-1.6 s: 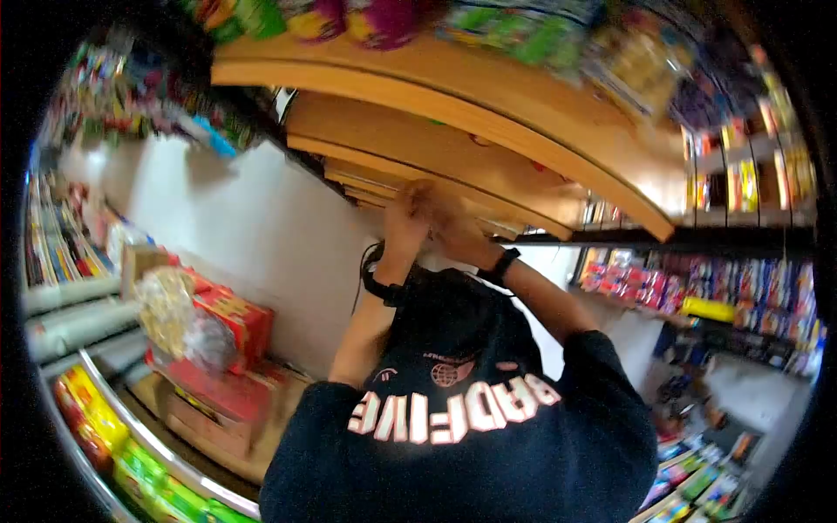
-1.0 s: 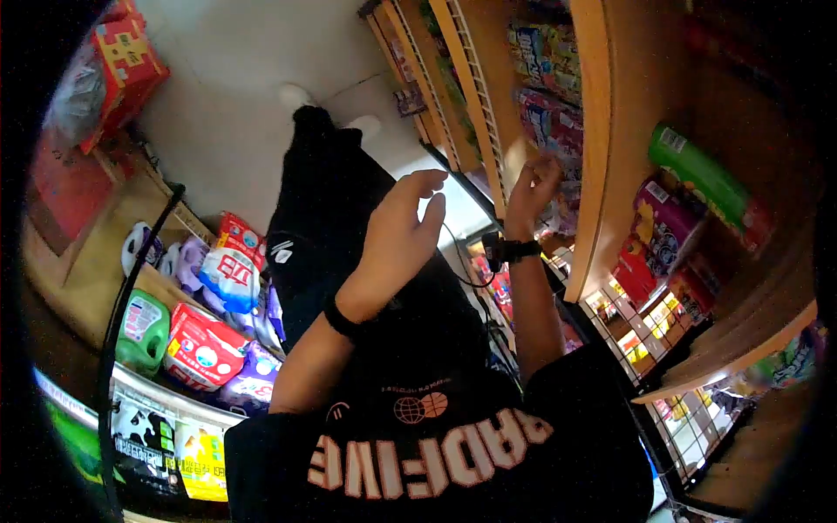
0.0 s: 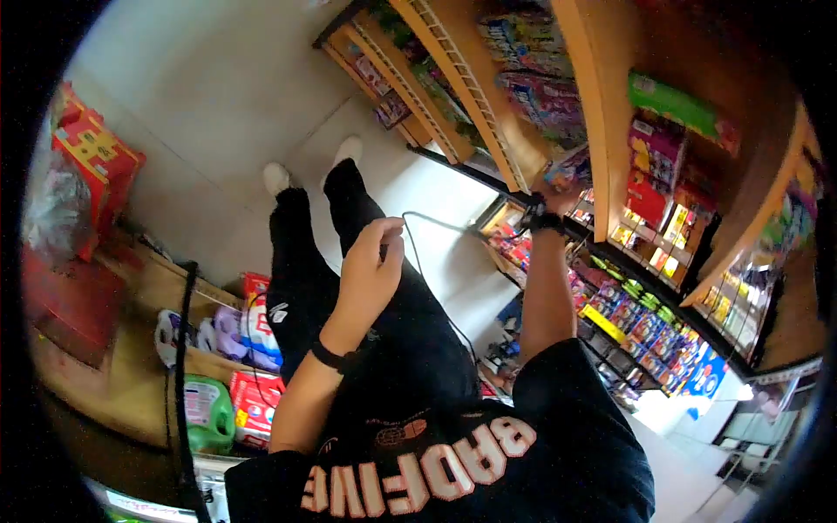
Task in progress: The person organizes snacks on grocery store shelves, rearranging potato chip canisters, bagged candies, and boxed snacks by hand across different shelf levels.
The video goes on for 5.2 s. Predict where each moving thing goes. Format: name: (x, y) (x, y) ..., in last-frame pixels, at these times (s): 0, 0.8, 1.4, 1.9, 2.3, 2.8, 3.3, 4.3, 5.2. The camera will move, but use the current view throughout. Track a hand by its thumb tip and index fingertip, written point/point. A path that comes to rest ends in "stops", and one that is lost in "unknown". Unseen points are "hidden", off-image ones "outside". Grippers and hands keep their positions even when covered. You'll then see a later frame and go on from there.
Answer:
pink candy bag: (570, 170) (599, 312) (749, 303) (741, 286) stops
pink candy bag with colorful label: (543, 107) (543, 107) (543, 107) (543, 107) (543, 107) (543, 107) (543, 107) (542, 97) (661, 333)
left hand: (397, 238)/(399, 222) (524, 313)/(538, 241) (712, 275)/(732, 250) (696, 275)/(709, 266) (671, 436)/(684, 421) outside/(672, 508) outside/(633, 522) (533, 257)/(579, 251) (586, 306)/(634, 261)
right hand: (581, 181)/(568, 174) (560, 330)/(587, 305) (732, 305)/(756, 316) (719, 271)/(733, 261) (713, 299)/(720, 279) (578, 271)/(576, 249) (535, 276)/(529, 253) (541, 99)/(586, 96) (637, 353)/(681, 364)

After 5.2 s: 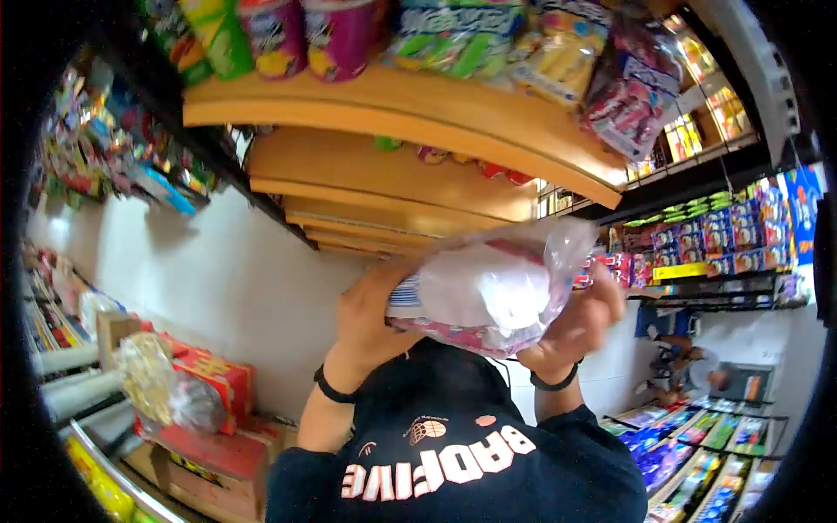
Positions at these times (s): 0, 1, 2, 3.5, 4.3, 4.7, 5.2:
pink candy bag with colorful label: (490, 288) (471, 56) (466, 18) stops
purple candy bag: hidden hidden (313, 166) (339, 222) (275, 265) (560, 182) (584, 63)
left hand: (425, 319)/(407, 264) (429, 86)/(382, 30) (311, 304)/(325, 280) (280, 291)/(289, 280) (267, 307)/(251, 271) (481, 305)/(481, 185) (465, 104)/(463, 34)
right hand: (510, 322)/(567, 292) (488, 101)/(525, 48) (355, 204)/(378, 171) (356, 275)/(353, 271) (350, 321)/(339, 294) (468, 303)/(544, 242) (548, 131)/(606, 94)

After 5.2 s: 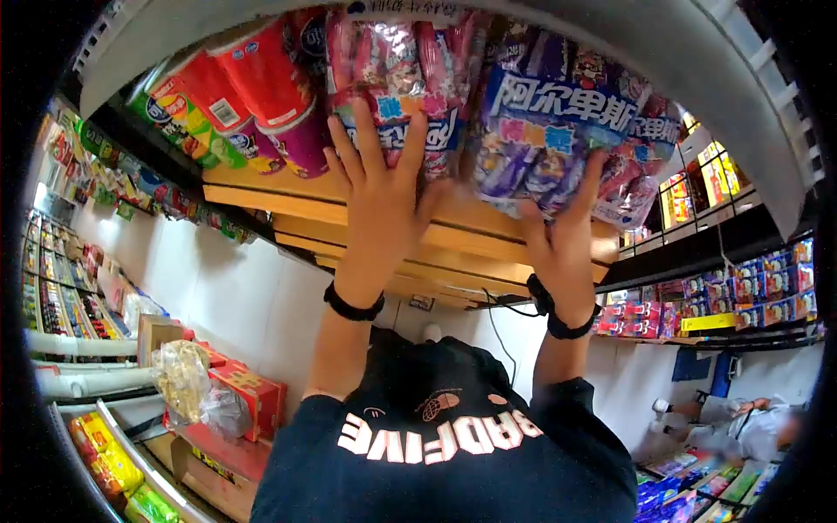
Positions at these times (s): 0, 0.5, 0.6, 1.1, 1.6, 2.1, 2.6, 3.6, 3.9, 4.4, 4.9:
purple candy bag: (549, 124) (545, 186) (535, 187) (533, 195) (548, 173) (536, 157) (536, 157) (536, 157) (536, 157) hidden hidden
green lollipop box: hidden hidden hidden hidden hidden hidden (411, 262) (375, 330) (355, 344) (368, 341) (378, 290)
left hand: (440, 179)/(420, 112) (412, 224)/(382, 174) (403, 236)/(378, 189) (378, 294)/(370, 269) (447, 347)/(453, 325) (448, 342)/(455, 328) (425, 340)/(422, 328) (383, 373)/(368, 368) (367, 364)/(344, 352) (389, 357)/(370, 346) (381, 301)/(369, 289)
right hand: (528, 200)/(593, 150) (523, 235)/(589, 189) (527, 232)/(589, 190) (516, 256)/(574, 224) (482, 227)/(575, 198) (511, 214)/(584, 200) (466, 324)/(467, 311) (417, 330)/(414, 335) (406, 348)/(406, 346) (445, 338)/(440, 344) (444, 298)/(446, 295)

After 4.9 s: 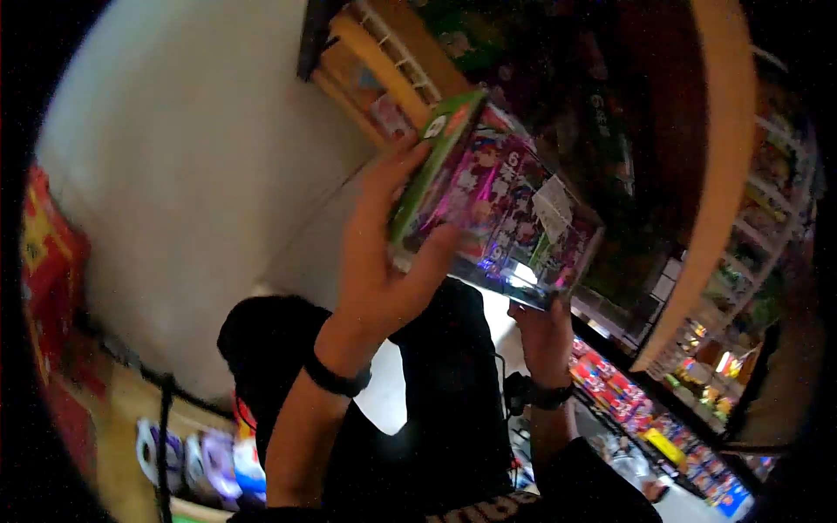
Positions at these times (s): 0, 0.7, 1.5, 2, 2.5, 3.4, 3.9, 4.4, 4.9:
green lollipop box: (497, 203) (532, 171) (564, 199) (557, 194) (558, 198) (646, 249) (654, 203) (653, 214) (645, 242)
green lollipop box: hidden (623, 264) (623, 264) (620, 262) (584, 236) stops
left hand: (454, 231)/(428, 152) (476, 209)/(428, 82) (520, 193)/(553, 190) (522, 184)/(556, 182) (503, 206)/(529, 202) (581, 204)/(611, 204) (602, 150)/(630, 143) (602, 148)/(633, 139) (617, 175)/(648, 166)
right hand: (560, 299)/(541, 274) (557, 264)/(530, 241) (627, 325)/(614, 291) (638, 297)/(626, 264) (554, 271)/(565, 252) (626, 308)/(645, 299) (626, 247)/(645, 235) (629, 257)/(648, 250) (657, 225)/(674, 216)

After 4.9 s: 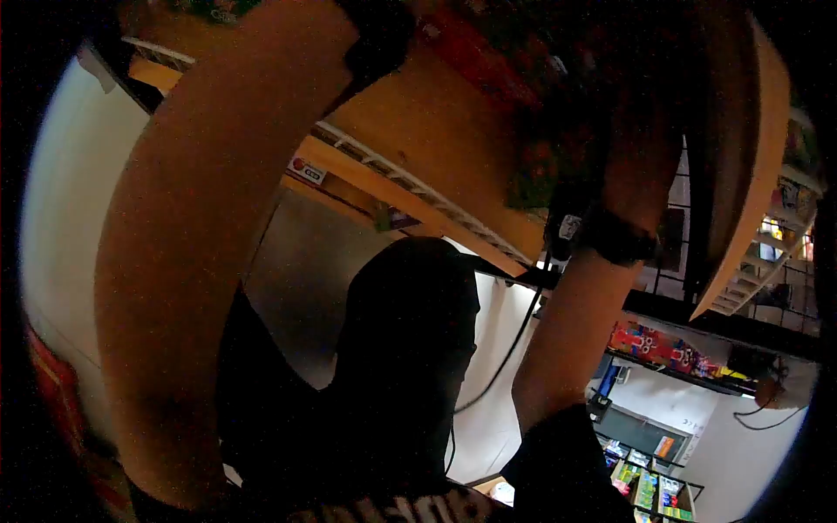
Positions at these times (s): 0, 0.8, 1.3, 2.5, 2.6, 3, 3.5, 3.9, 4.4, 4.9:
green lollipop box: (621, 127) (623, 182) (610, 184) (615, 225) (599, 263) (450, 105) (460, 125) (465, 112) (459, 50) hidden
green lollipop box: (536, 170) (536, 170) (536, 170) (536, 170) (536, 170) (536, 170) (536, 170) (577, 166) (537, 243) (459, 155)
left hand: (531, 46)/(562, 11) (450, 203)/(463, 185) (396, 230)/(423, 209) (346, 259)/(365, 244) (342, 257)/(362, 242) (325, 238)/(343, 218) (377, 116)/(415, 71) (392, 112)/(410, 78) (395, 106)/(406, 65) (384, 147)/(411, 81)
right hand: (628, 96)/(643, 79) (604, 208)/(654, 199) (598, 204)/(630, 196) (602, 266)/(653, 272) (581, 321)/(639, 323) (520, 195)/(545, 169) (528, 181)/(568, 151) (558, 172)/(620, 175) (570, 334)/(613, 299) (495, 205)/(505, 170)

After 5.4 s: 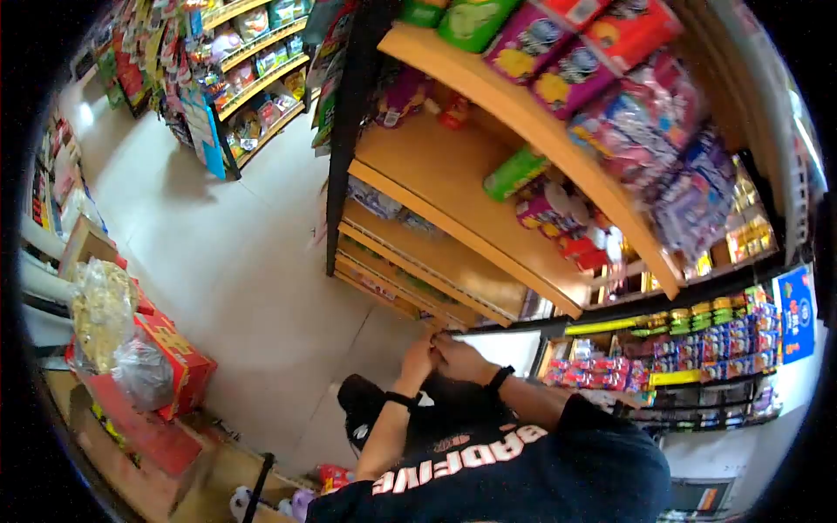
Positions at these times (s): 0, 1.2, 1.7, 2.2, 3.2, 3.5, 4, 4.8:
pink candy bag with colorful label: (641, 120) (641, 120) (641, 120) (641, 120) (641, 120) (641, 120) (641, 120) (463, 378)
purple candy bag: (693, 199) (647, 176) (632, 305) (484, 350) (489, 246) (455, 261) stops
left hand: (439, 345)/(437, 330) (626, 226)/(628, 198) (626, 395)/(628, 392) (519, 397)/(511, 390) (457, 281)/(453, 262) (478, 289)/(477, 277) (585, 170)/(573, 119) (498, 425)/(495, 433)
right hand: (437, 361)/(432, 343) (643, 243)/(669, 226) (651, 356)/(635, 334) (527, 361)/(508, 340) (495, 285)/(490, 276) (500, 339)/(487, 317) (633, 205)/(648, 171) (501, 394)/(468, 364)

